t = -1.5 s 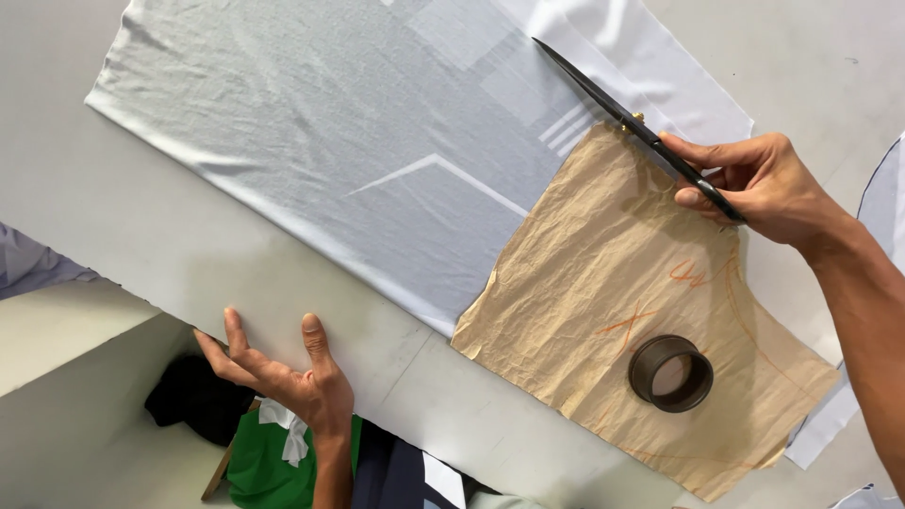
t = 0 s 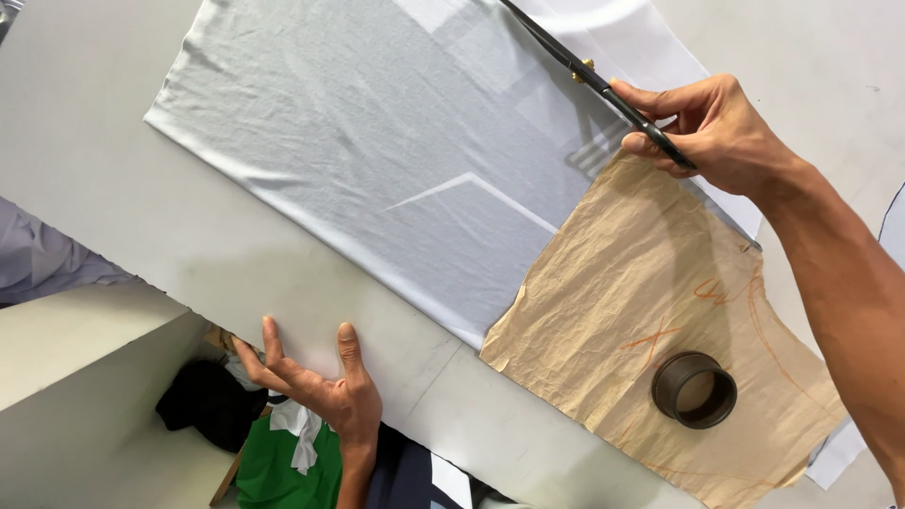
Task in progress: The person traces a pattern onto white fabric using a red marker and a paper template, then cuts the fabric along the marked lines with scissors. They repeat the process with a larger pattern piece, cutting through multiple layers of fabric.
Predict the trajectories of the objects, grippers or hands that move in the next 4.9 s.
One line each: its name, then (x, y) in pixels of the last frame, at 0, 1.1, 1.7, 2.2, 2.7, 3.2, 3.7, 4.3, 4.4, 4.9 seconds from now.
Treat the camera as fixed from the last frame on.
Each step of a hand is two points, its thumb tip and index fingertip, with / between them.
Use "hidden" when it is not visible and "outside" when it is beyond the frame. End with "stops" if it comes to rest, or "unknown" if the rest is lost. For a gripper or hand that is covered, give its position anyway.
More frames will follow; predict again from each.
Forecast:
large black tailor's scissors: (590, 78) (532, 20) outside outside outside outside outside outside outside (615, 238)
left hand: (344, 325)/(270, 317) (341, 326)/(266, 317) (339, 326)/(267, 317) (339, 326)/(266, 317) (340, 328)/(265, 318) (342, 328)/(266, 318) (342, 329)/(265, 320) (339, 335)/(264, 327) (341, 340)/(267, 330) (339, 343)/(261, 341)
right hand: (627, 148)/(610, 93) (567, 87)/(551, 40) (543, 58)/(527, 11) (526, 33)/outside (500, 8)/outside outside outside outside outside (599, 309)/(629, 248)

